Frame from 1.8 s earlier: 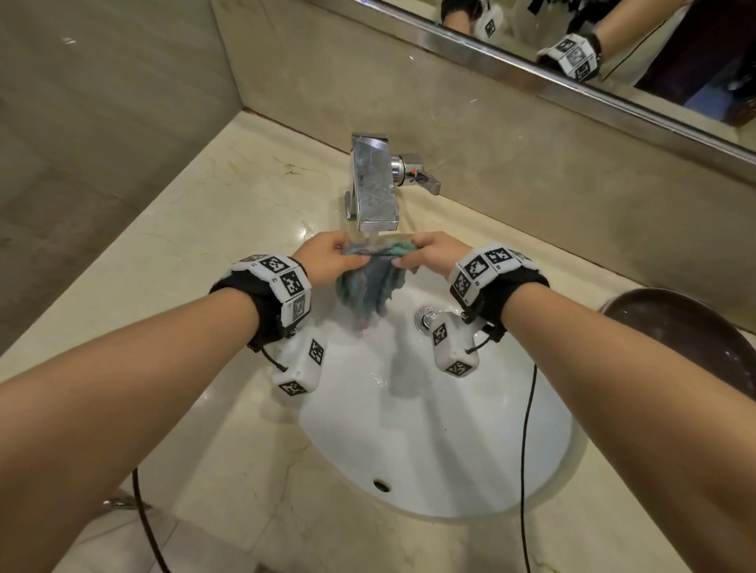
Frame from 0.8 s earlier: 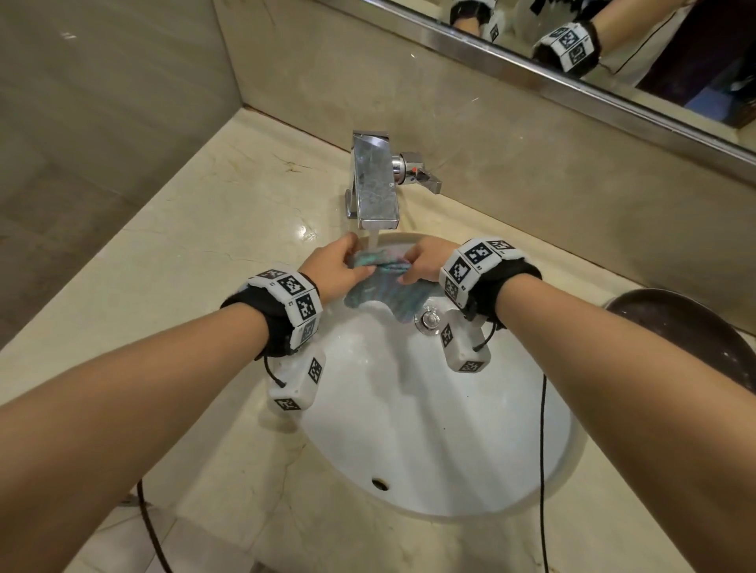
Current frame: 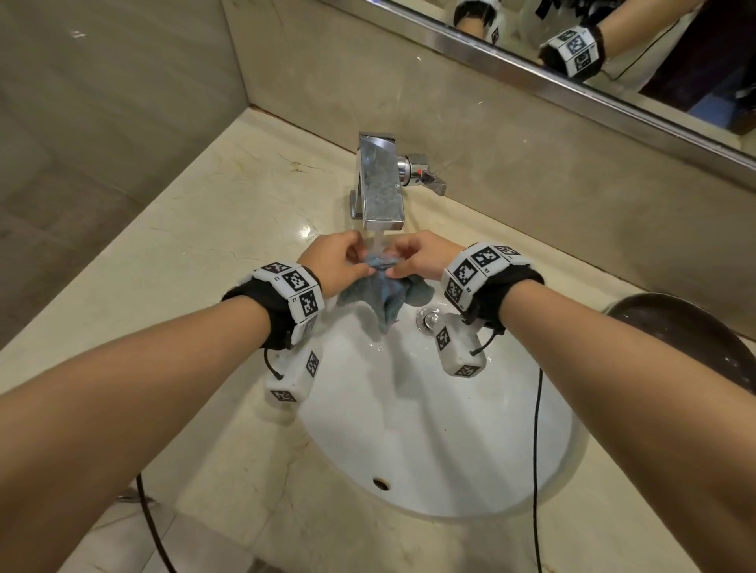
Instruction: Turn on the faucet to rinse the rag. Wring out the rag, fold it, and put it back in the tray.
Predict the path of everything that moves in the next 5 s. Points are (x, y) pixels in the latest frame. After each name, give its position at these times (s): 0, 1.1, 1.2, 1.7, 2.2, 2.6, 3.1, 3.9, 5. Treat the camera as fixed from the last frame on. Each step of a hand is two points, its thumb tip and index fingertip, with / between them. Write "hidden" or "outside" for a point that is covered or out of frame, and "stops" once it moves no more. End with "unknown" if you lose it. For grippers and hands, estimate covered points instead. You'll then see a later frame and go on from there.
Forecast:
blue and pink striped rag: (384, 287) (378, 279) (377, 280) (380, 291) (377, 293) (359, 291) (383, 301) (450, 244) (503, 245)
left hand: (373, 268)/(367, 256) (379, 251)/(378, 242) (379, 255)/(384, 249) (361, 284)/(366, 261) (369, 253)/(363, 246) (360, 252)/(364, 245) (393, 268)/(404, 267) (447, 262)/(444, 220) (513, 237)/(511, 203)
right hand: (383, 273)/(378, 263) (380, 272)/(388, 255) (388, 288)/(388, 279) (389, 267)/(389, 265) (387, 276)/(389, 259) (433, 208)/(433, 190) (413, 276)/(419, 235) (465, 189)/(457, 205) (500, 286)/(505, 229)

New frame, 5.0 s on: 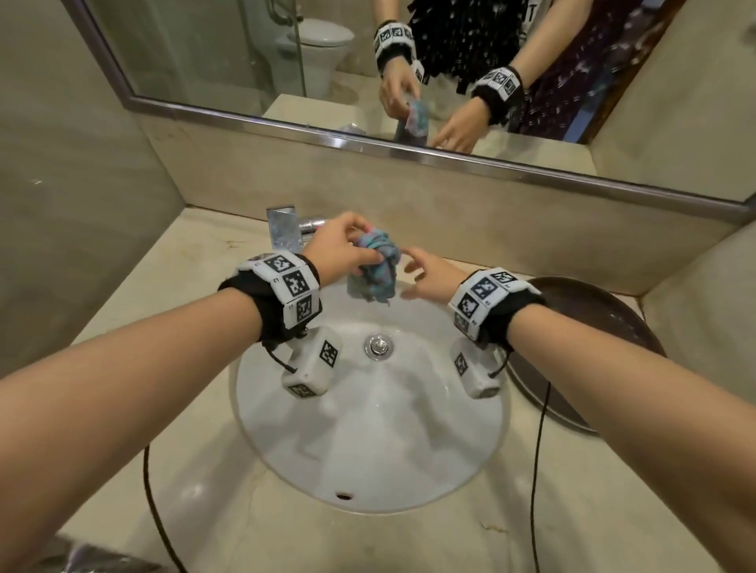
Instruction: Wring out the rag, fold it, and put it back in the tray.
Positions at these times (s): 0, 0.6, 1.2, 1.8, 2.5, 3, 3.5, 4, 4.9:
blue and pink striped rag: (377, 265) (361, 273) (358, 278) (369, 289) (371, 292) (368, 283) (365, 276) (370, 276) (377, 277)
left hand: (382, 257)/(373, 234) (343, 278)/(339, 277) (364, 291)/(365, 280) (379, 319)/(373, 307) (369, 307)/(363, 291) (386, 315)/(377, 306) (350, 277)/(341, 283) (363, 279)/(356, 275) (375, 306)/(368, 304)
right hand: (395, 297)/(392, 254) (379, 261)/(355, 253) (378, 275)/(361, 249) (369, 290)/(362, 268) (373, 303)/(382, 296) (374, 298)/(357, 271) (366, 289)/(377, 296) (369, 297)/(375, 296) (383, 273)/(381, 262)

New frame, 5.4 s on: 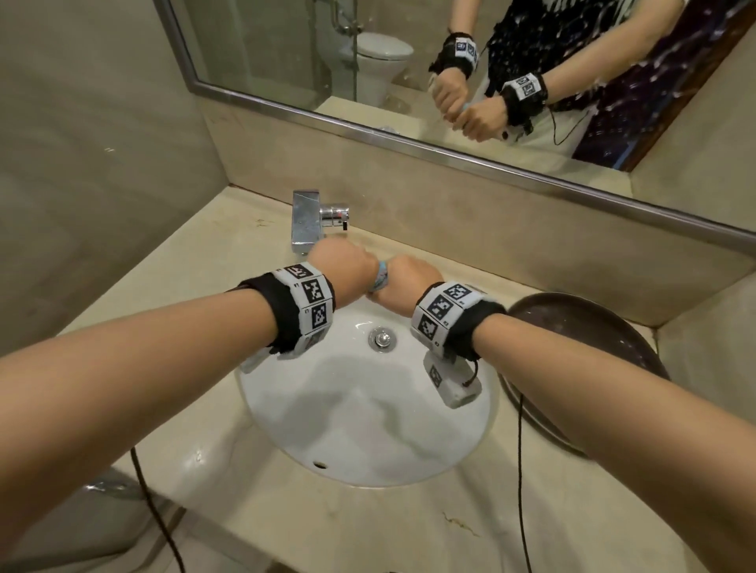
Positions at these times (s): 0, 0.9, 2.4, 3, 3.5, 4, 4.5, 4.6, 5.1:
blue and pink striped rag: (379, 275) (343, 262) (79, 300) (89, 278) (121, 269) (101, 260) (107, 246) (99, 249) (111, 276)
left hand: (360, 272)/(356, 269) (335, 283)/(327, 248) (44, 313)/(37, 276) (86, 271)/(45, 255) (33, 280)/(33, 267) outside (5, 233)/(0, 247) (9, 232)/(6, 244) outside/(2, 241)
right hand: (369, 287)/(384, 295) (329, 285)/(342, 250) (13, 213)/(19, 222) (0, 198)/(21, 200) (96, 207)/(120, 198) (162, 205)/(177, 211) (162, 196)/(173, 203) (161, 189)/(174, 202) (171, 207)/(187, 208)

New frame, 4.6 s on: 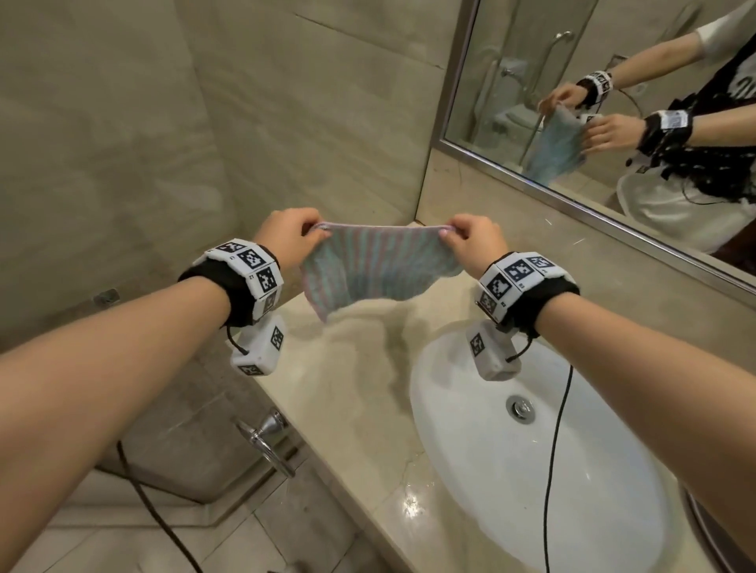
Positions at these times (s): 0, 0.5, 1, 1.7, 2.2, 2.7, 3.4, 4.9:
blue and pink striped rag: (376, 262) (369, 284) (357, 328) (354, 341) (352, 337) (357, 335) (358, 337) (309, 339)
left hand: (328, 232)/(318, 240) (309, 241)/(312, 236) (289, 327)/(297, 323) (287, 327)/(288, 324) (288, 310)/(290, 311) (307, 336)/(304, 332) (319, 342)/(319, 341) (287, 357)/(285, 355)
right hand: (442, 230)/(441, 241) (435, 243)/(441, 246) (428, 326)/(428, 324) (411, 319)/(413, 316) (404, 305)/(406, 304) (402, 332)/(420, 340) (412, 340)/(416, 338) (309, 306)/(308, 309)

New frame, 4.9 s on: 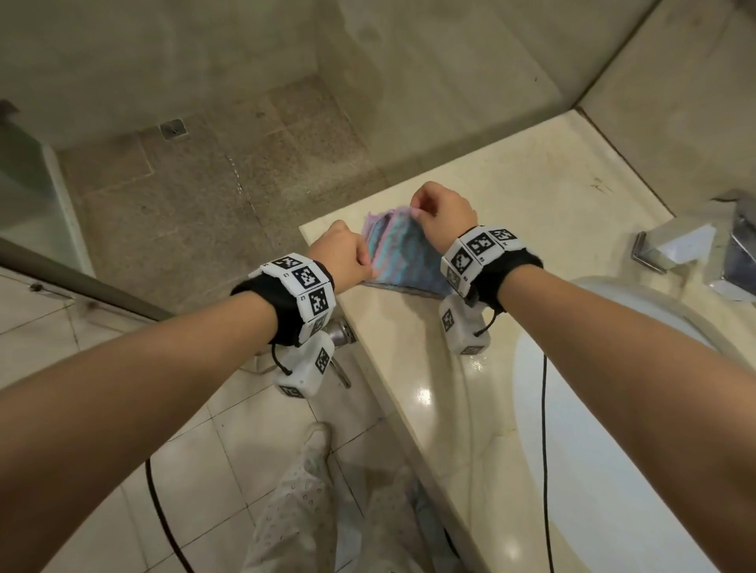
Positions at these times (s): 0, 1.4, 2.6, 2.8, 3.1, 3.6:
blue and pink striped rag: (402, 252) (399, 252) (585, 182) outside outside outside
left hand: (371, 268)/(368, 264) (393, 281)/(395, 228) (578, 143)/(566, 195) (731, 171)/(720, 224) outside outside
right hand: (411, 208)/(409, 212) (401, 271)/(418, 225) (634, 160)/(666, 151) outside outside outside

